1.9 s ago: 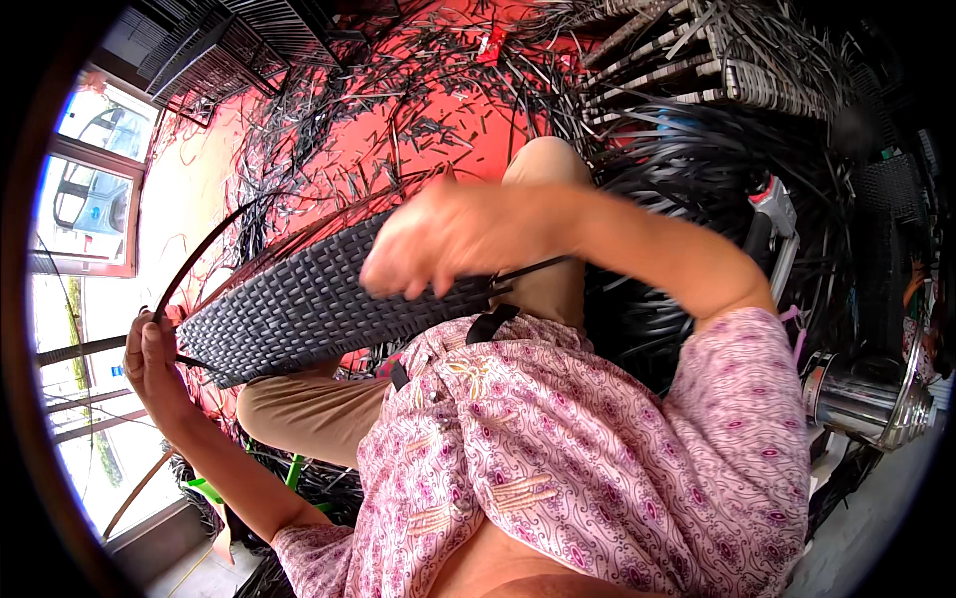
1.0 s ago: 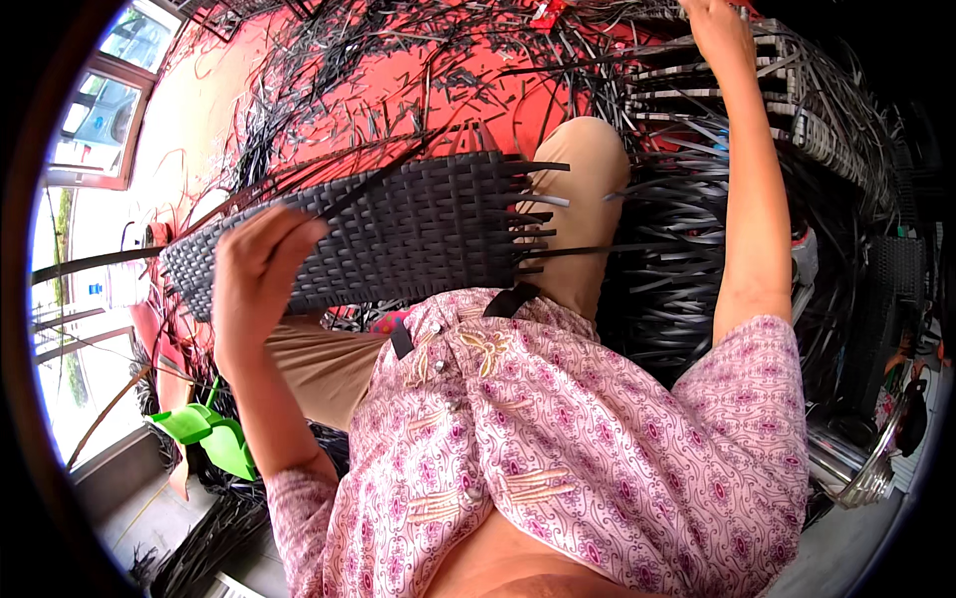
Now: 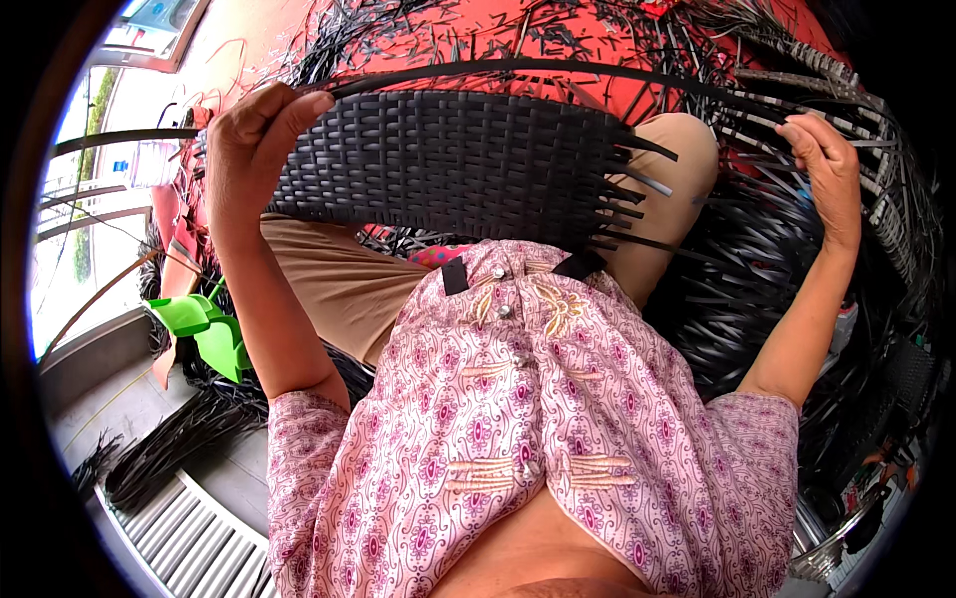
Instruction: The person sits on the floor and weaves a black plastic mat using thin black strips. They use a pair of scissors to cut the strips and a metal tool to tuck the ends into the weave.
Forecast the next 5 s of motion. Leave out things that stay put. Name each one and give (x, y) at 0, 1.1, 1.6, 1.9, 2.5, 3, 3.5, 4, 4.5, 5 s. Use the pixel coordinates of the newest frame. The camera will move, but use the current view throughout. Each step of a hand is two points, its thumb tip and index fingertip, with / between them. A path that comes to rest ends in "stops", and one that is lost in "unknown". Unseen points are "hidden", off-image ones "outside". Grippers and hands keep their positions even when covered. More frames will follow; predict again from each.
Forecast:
long black plastic strip: (553, 64) (544, 265) (592, 239) (656, 320) (689, 177) (646, 151) (667, 161) (687, 186) (704, 205) (702, 213)
pink-handled scissors: (793, 426) (793, 426) (793, 426) (793, 426) (838, 439) (692, 205) (689, 217) (708, 240) (673, 245) (672, 252)
left hand: (314, 96)/(300, 113) (481, 276)/(478, 266) (585, 226)/(591, 206) (684, 253)/(671, 245) (654, 182)/(660, 185) (632, 165)/(643, 175) (655, 171)/(658, 168) (673, 197)/(681, 199) (690, 214)/(688, 219) (691, 222)/(687, 227)
right hand: (787, 124)/(782, 127) (754, 432)/(781, 366) (563, 283)/(559, 267) (826, 314)/(825, 302) (829, 433)/(822, 450) (681, 253)/(696, 212) (647, 248)/(662, 175) (658, 283)/(685, 198) (631, 287)/(654, 215) (633, 289)/(671, 218)

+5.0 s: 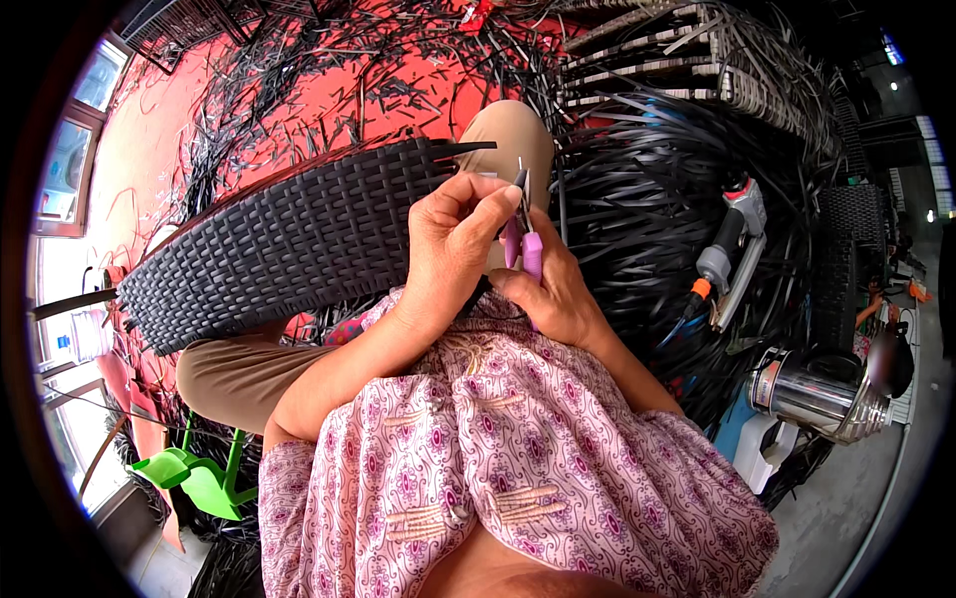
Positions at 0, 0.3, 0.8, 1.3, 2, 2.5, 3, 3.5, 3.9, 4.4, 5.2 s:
long black plastic strip: (520, 179) (521, 180) (526, 194) (498, 244) (566, 243) (567, 280) (473, 215) (496, 231) (489, 113) (561, 48) (447, 195)
pink-handled scissors: (524, 229) (526, 228) (529, 232) (807, 243) (749, 291) stops
pointed metal weaving tool: hidden hidden hidden hidden hidden (845, 283) (505, 214) (489, 201) (319, 224) (381, 227) (375, 216)
left hand: (511, 192)/(513, 198) (513, 193)/(516, 201) (517, 203)/(523, 211) (510, 197)/(510, 212) (568, 309)/(564, 303) (559, 283)/(556, 276) (476, 208)/(483, 218) (451, 201)/(463, 211) (318, 245)/(347, 242) (367, 254)/(361, 231) (357, 230)/(357, 209)
right hand: (494, 276)/(508, 200) (491, 273)/(513, 203) (505, 270)/(516, 230) (795, 221)/(811, 232) (763, 344)/(767, 344) (820, 306)/(827, 293) (483, 232)/(479, 198) (494, 241)/(487, 238) (486, 131)/(474, 130) outside (452, 195)/(460, 195)

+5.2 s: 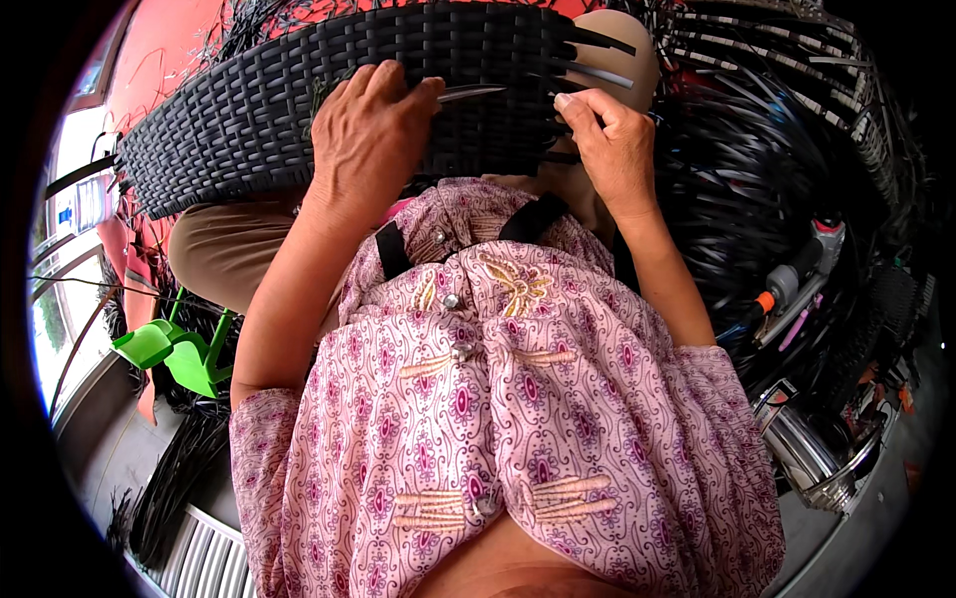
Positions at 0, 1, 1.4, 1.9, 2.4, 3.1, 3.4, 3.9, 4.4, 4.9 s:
long black plastic strip: (550, 96) (547, 100) (533, 93) (550, 101) (483, 95) (488, 51) (513, 39) (505, 46) (481, 92) (460, 87)
pointed metal weaving tool: (457, 94) (470, 88) (466, 89) (447, 90) (428, 100) (393, 95) (398, 90) (408, 90) (417, 92) (403, 92)
black woven plastic mat: (321, 97) (321, 97) (321, 97) (321, 97) (300, 116) (306, 113) (309, 112) stops
left hand: (429, 106)/(436, 80) (464, 93)/(448, 77) (458, 94)/(446, 76) (437, 96)/(424, 77) (410, 109)/(399, 90) (368, 110)/(358, 99) (371, 102)/(359, 89) (388, 98)/(374, 84) (398, 99)/(383, 87) (389, 102)/(373, 88)
right hand: (558, 98)/(563, 101) (556, 107)/(564, 109) (546, 102)/(558, 104) (550, 105)/(545, 78) (490, 101)/(488, 88) (474, 61)/(460, 48) (502, 51)/(484, 39) (506, 53)/(496, 49) (502, 99)/(505, 96) (468, 91)/(473, 84)

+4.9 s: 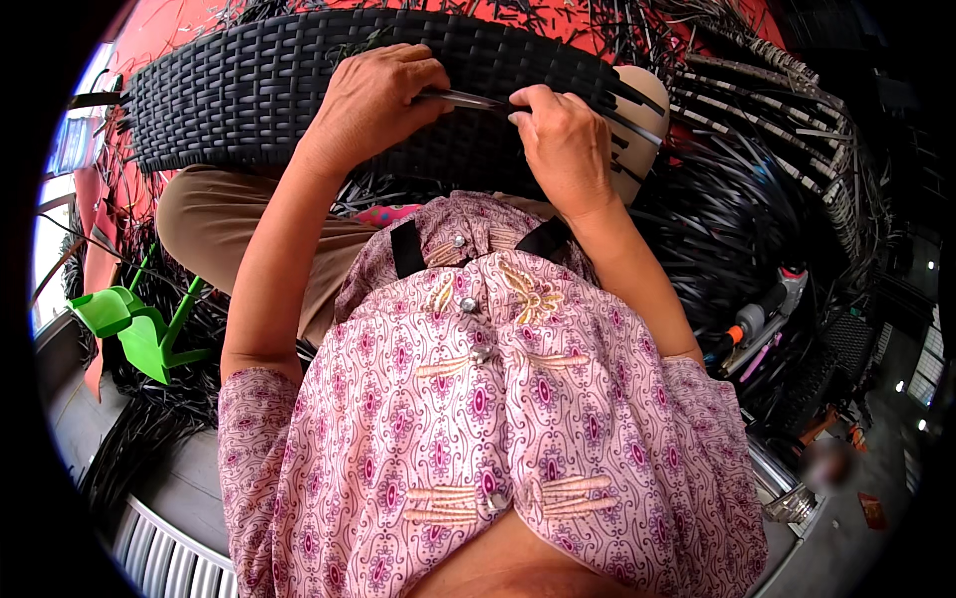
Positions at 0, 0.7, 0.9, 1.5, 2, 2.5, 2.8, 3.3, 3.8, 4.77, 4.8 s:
long black plastic strip: (511, 108) (481, 107) (487, 112) (440, 49) (520, 39) (498, 109) (486, 110) (457, 98) (430, 99) (456, 44) (457, 45)
pointed metal weaving tool: (460, 99) (444, 109) (429, 114) (409, 92) (416, 87) (439, 95) (437, 95) (407, 93) (375, 102) (368, 91) (369, 91)
black woven plastic mat: (358, 90) (357, 82) (363, 74) (372, 97) (376, 114) (375, 116) (373, 115) (374, 114) (369, 101) (369, 111) (370, 111)
left hand: (444, 104)/(432, 87) (431, 118)/(423, 99) (404, 122)/(396, 105) (381, 97)/(378, 83) (393, 89)/(378, 77) (425, 95)/(402, 81) (419, 95)/(399, 81) (395, 98)/(376, 83) (352, 107)/(336, 96) (350, 93)/(332, 83) (349, 93)/(332, 84)
right hand: (517, 114)/(523, 108) (495, 115)/(499, 103) (496, 117)/(501, 106) (433, 63)/(437, 54) (519, 54)/(501, 51) (506, 111)/(511, 113) (503, 116)/(510, 121) (463, 112)/(467, 95) (437, 102)/(447, 91) (458, 48)/(447, 51) (459, 47)/(447, 51)

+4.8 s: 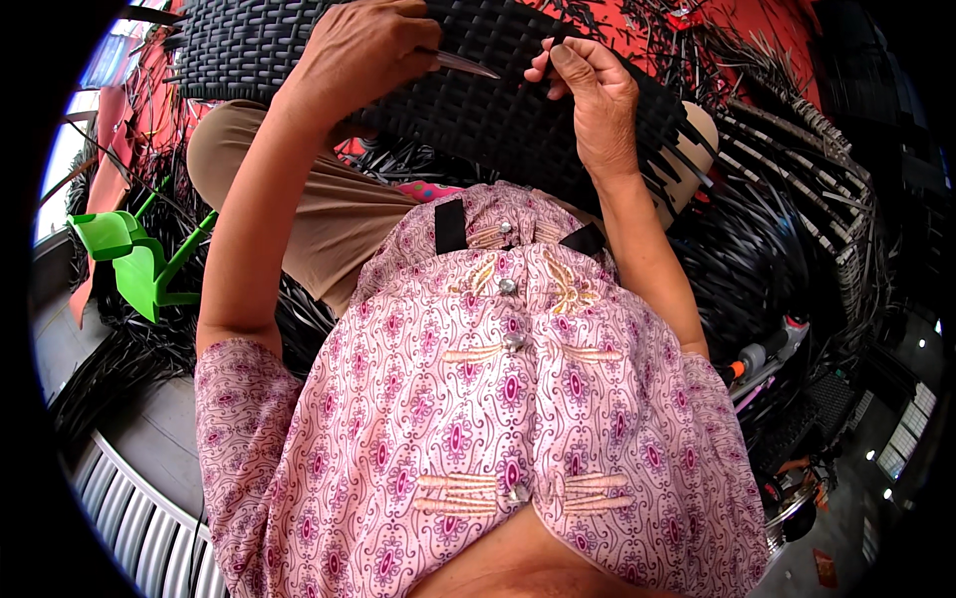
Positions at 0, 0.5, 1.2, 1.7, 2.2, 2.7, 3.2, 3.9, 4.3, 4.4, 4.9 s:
long black plastic strip: (556, 43) (568, 41) (524, 92) (520, 96) (497, 80) (480, 85) (470, 24) (502, 31) (503, 60) (487, 64) (469, 77)
pointed metal weaving tool: (457, 63) (457, 62) (480, 74) (480, 76) (460, 75) (415, 75) (408, 62) (412, 58) (440, 66) stops
black woven plastic mat: (442, 84) (442, 85) (432, 83) (426, 79) (418, 70) (417, 80) (410, 82) (409, 85) stops
left hand: (436, 59)/(421, 45) (436, 59)/(425, 47) (458, 71)/(445, 57) (459, 77)/(447, 59) (445, 78)/(431, 60) (392, 76)/(377, 65) (387, 62)/(369, 56) (392, 58)/(372, 47) (417, 58)/(395, 48) (426, 61)/(401, 50) (429, 65)/(401, 56)
right hand: (559, 47)/(544, 46) (569, 47)/(555, 47) (545, 98)/(556, 112) (534, 99)/(548, 107) (506, 98)/(514, 79) (483, 91)/(500, 83) (465, 32)/(468, 31) (501, 40)/(488, 36) (511, 63)/(508, 56) (503, 70)/(506, 62) (477, 80)/(494, 81)

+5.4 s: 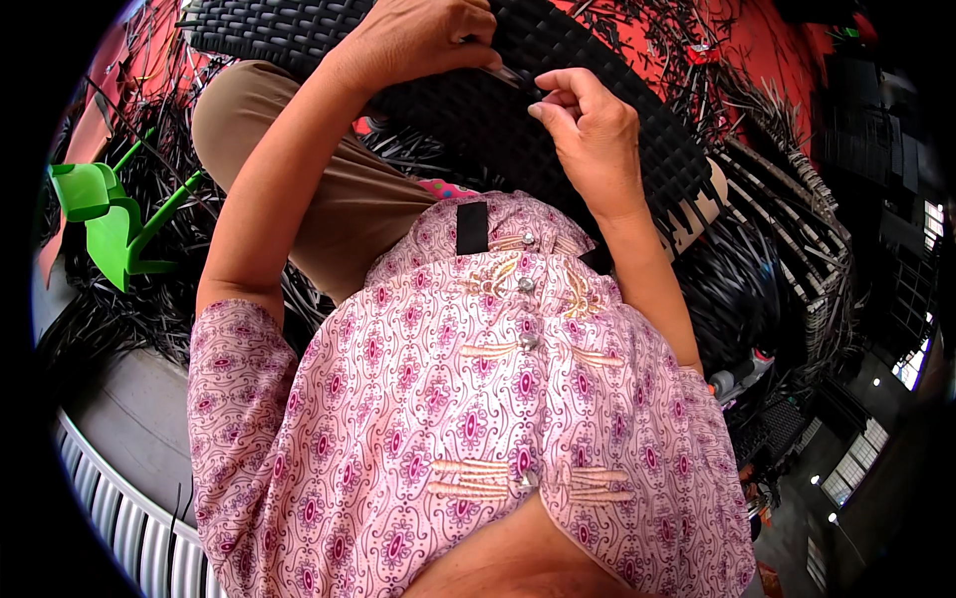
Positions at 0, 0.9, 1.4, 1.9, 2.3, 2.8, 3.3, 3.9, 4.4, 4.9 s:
long black plastic strip: (538, 93) (509, 75) (497, 5) (518, 8) (539, 11) (538, 16) (514, 66) (481, 51) (453, 43) (446, 31)
pointed metal weaving tool: (506, 75) (478, 61) (412, 36) (428, 27) (430, 27) (432, 29) (458, 44) (452, 38) hidden hidden
black woven plastic mat: (466, 90) (455, 89) (459, 78) (462, 80) (463, 77) (470, 76) (457, 76) (455, 68) (483, 50) (494, 61)
left hand: (491, 66)/(465, 48) (463, 53)/(440, 38) (392, 28)/(370, 25) (398, 19)/(381, 17) (405, 16)/(391, 15) (412, 16)/(397, 8) (445, 28)/(425, 20) (439, 23)/(419, 16) (446, 55)/(431, 38) (439, 45)/(423, 40)
right hand: (538, 104)/(543, 82) (513, 89)/(520, 73) (495, 19)/(507, 20) (508, 21)/(504, 19) (535, 19)/(519, 21) (539, 26)/(520, 19) (521, 69)/(522, 66) (479, 63)/(494, 49) (463, 49)/(472, 42) (457, 41)/(464, 39)

